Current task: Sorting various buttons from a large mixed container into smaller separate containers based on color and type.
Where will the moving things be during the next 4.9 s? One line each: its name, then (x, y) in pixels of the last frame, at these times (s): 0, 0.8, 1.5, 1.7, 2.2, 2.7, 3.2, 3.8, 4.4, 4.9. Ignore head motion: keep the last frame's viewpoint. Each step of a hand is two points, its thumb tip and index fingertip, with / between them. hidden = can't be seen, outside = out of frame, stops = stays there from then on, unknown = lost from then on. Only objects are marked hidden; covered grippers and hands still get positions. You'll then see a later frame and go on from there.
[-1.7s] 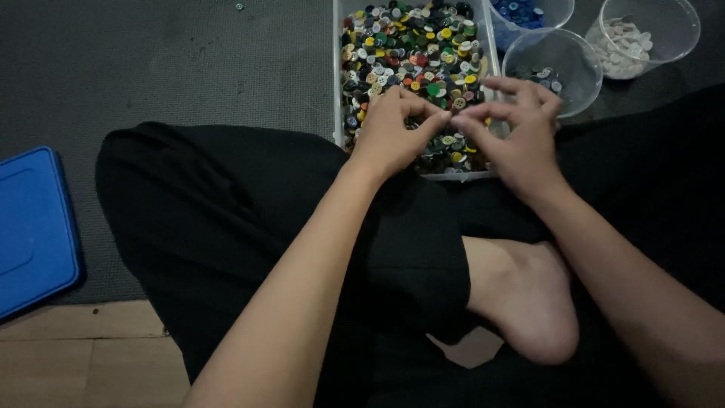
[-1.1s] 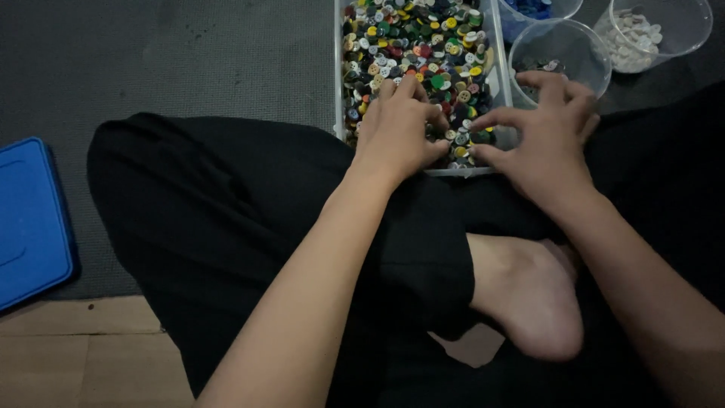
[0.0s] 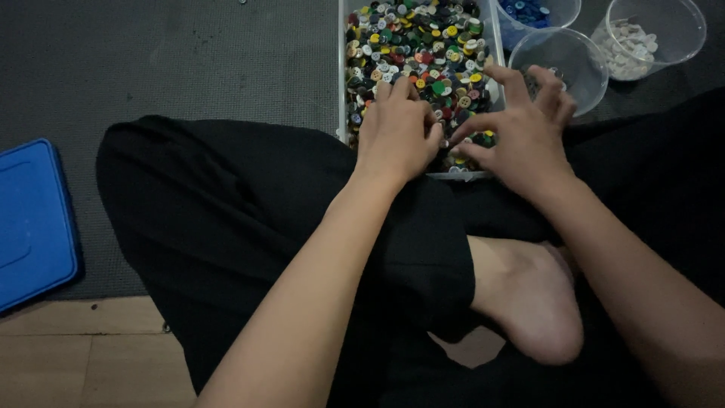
left hand: (433, 126)/(424, 126) (438, 139)/(438, 138) (444, 142)/(434, 131) (433, 145)/(428, 136) (427, 122)/(427, 116) (431, 121)/(430, 114) (429, 120)/(424, 111) (403, 107)/(406, 86) (411, 109)/(406, 84) (409, 103)/(410, 104)
right hand: (458, 145)/(465, 139) (466, 132)/(467, 120) (466, 148)/(476, 133) (460, 155)/(465, 140) (482, 109)/(469, 106) (490, 125)/(485, 124) (470, 137)/(481, 112) (487, 87)/(489, 53) (467, 88)/(468, 89) (572, 56)/(577, 30)

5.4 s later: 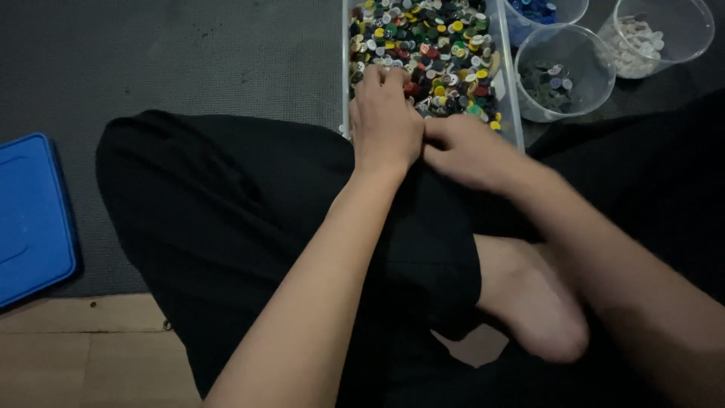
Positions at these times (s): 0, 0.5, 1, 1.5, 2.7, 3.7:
left hand: (403, 101)/(405, 80) (402, 115)/(409, 94) (405, 114)/(418, 83) (420, 102)/(412, 98) (413, 118)/(408, 107) (409, 114)/(408, 108)
right hand: (432, 153)/(423, 149) (477, 114)/(469, 92) (457, 93)/(458, 92) (485, 75)/(478, 62) (475, 120)/(463, 102) (497, 141)/(452, 129)

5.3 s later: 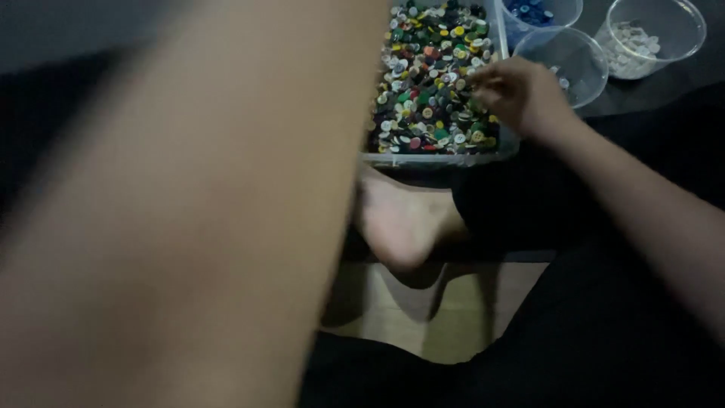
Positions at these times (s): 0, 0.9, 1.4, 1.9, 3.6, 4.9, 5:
small grey button: hidden hidden (454, 75) (561, 46) hidden hidden hidden
right hand: (480, 98)/(475, 81) (461, 68)/(462, 67) (460, 73)/(464, 70) (569, 43)/(578, 25) (448, 122)/(468, 143) unknown

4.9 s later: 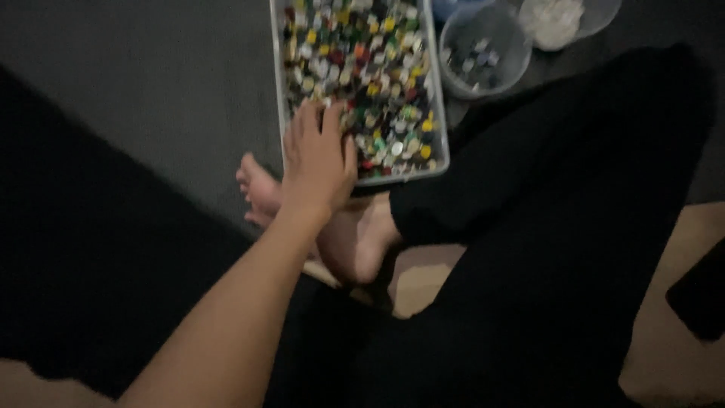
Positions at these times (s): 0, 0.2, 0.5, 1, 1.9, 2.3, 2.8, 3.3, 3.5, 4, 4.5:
small grey button: hidden hidden hidden hidden hidden hidden (389, 51) (443, 83) (503, 16) hidden hidden
left hand: (347, 135)/(340, 110) (345, 140)/(334, 113) (344, 136)/(330, 107) (355, 133)/(334, 89) (366, 80)/(345, 57) (356, 28)/(350, 26) (387, 52)/(383, 62) (382, 91)/(396, 93) (377, 97)/(386, 86) (341, 51)/(344, 32) (315, 23)/outside

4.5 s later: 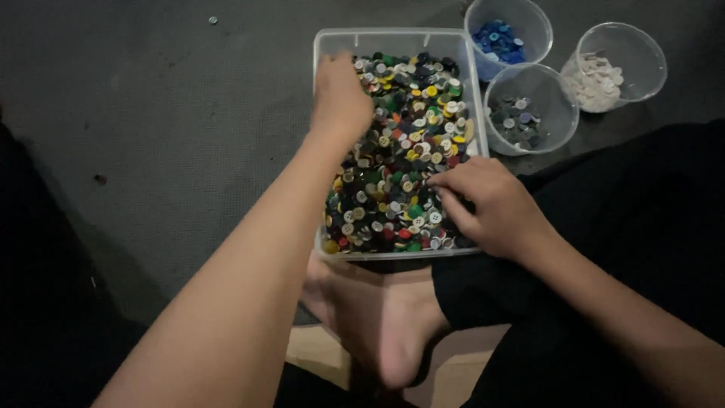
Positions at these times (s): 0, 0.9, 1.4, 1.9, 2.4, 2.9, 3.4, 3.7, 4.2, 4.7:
grey round button: hidden hidden (411, 148) (434, 163) (449, 164) hidden hidden hidden hidden hidden
handful of mixed buttons: hidden (399, 120) (431, 135) (449, 151) hidden hidden hidden hidden hidden hidden
left hand: (351, 100)/(351, 64) (390, 101)/(393, 95) (395, 111)/(423, 117) (419, 150)/(444, 135) (427, 168)/(435, 140) (374, 160)/(367, 137) (365, 131)/(382, 111) (346, 134)/(364, 118) (352, 141)/(368, 136) (353, 147)/(367, 145)
right hand: (446, 198)/(435, 185) (445, 194)/(437, 185) (453, 172)/(449, 137) (457, 168)/(453, 139) (452, 168)/(455, 163) (488, 156)/(474, 144) (469, 154)/(461, 139) (454, 165)/(448, 150) (416, 155)/(414, 143) (423, 151)/(425, 146)

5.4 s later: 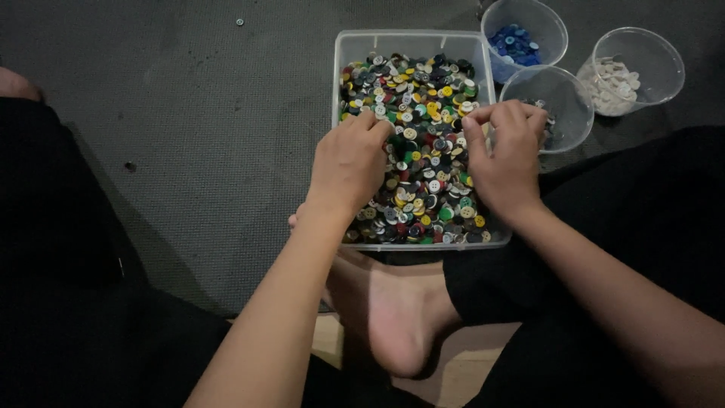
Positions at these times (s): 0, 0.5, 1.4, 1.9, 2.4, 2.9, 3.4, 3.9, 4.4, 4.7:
left hand: (374, 144)/(385, 139) (372, 149)/(383, 137) (379, 149)/(381, 138) (382, 150)/(381, 134) (388, 158)/(386, 155) (403, 151)/(388, 136) (397, 125)/(397, 112) (403, 131)/(400, 132) (382, 129)/(389, 117) (362, 131)/(373, 113)
right hand: (465, 116)/(470, 127) (481, 120)/(480, 103) (436, 146)/(440, 142) (542, 101)/(543, 98) (480, 157)/(472, 143) (469, 179)/(461, 169) stops

